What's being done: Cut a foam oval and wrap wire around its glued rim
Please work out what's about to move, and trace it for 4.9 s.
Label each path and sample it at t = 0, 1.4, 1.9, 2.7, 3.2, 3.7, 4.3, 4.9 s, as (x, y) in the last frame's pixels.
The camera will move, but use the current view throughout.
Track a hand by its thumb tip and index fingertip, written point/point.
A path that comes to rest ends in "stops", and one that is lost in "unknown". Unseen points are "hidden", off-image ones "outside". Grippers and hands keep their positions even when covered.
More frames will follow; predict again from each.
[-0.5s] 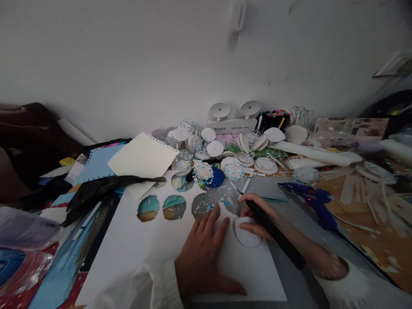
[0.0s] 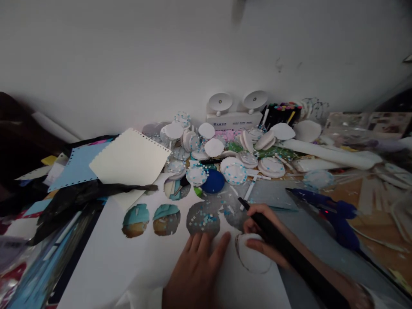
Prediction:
black utility knife: hidden (314, 249) (309, 231) (323, 259) (313, 273) (313, 287) (319, 264) (343, 247)
white foam sheet with oval holes: (177, 249) (177, 249) (177, 249) (165, 250) stops
left hand: (233, 306)/(227, 233) outside outside/(236, 261) (237, 279)/(216, 240) (238, 279)/(216, 241) (237, 278)/(215, 240) (236, 277)/(215, 239) (234, 275)/(214, 233)

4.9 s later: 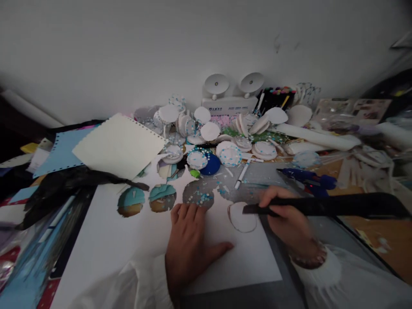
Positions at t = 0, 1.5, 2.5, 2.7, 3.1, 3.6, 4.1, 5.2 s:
black utility knife: (325, 207) (318, 201) (313, 200) (312, 201) (323, 204) (360, 288) (350, 307) (349, 300)
left hand: (229, 243)/(211, 209) (273, 270)/(254, 220) (256, 250)/(244, 212) (256, 249)/(242, 213) (267, 251)/(241, 214) (269, 260)/(242, 213) (267, 255)/(241, 213) (268, 266)/(240, 214)
right hand: (268, 200)/(263, 209) (266, 189)/(264, 178) (266, 182)/(260, 183) (264, 182)/(259, 182) (271, 185)/(264, 185) (281, 229)/(280, 226) (280, 244)/(278, 242) (292, 248)/(293, 252)

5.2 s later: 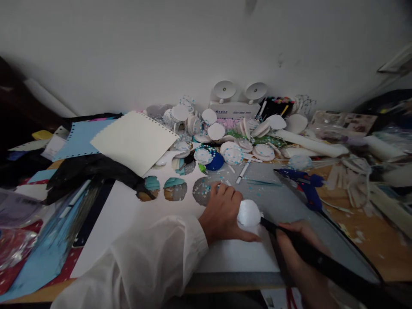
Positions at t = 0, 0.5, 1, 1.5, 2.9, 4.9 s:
black utility knife: (325, 264) (284, 225) (276, 228) (276, 228) (286, 219) (277, 245)
left hand: (263, 244)/(241, 204) (253, 234)/(226, 194) (247, 247)/(223, 198) (243, 246)/(225, 196) (245, 246)/(243, 206) unknown
right hand: (284, 229)/(285, 233) (274, 201)/(258, 196) (246, 215)/(245, 202) (247, 227)/(246, 213) (280, 218)/(267, 206) (258, 228)/(263, 248)

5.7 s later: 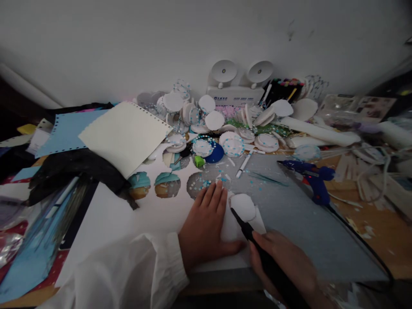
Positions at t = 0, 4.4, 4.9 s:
black utility knife: (267, 262) hidden (360, 239)
white foam sheet with oval holes: (170, 211) (196, 167) (243, 172)
left hand: (247, 247)/(229, 192) (184, 215)/(193, 192) (193, 222)/(198, 205)

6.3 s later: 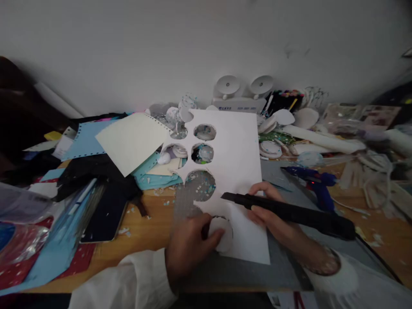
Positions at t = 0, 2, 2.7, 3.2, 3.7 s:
black utility knife: (291, 213) hidden hidden (290, 245) (291, 239)

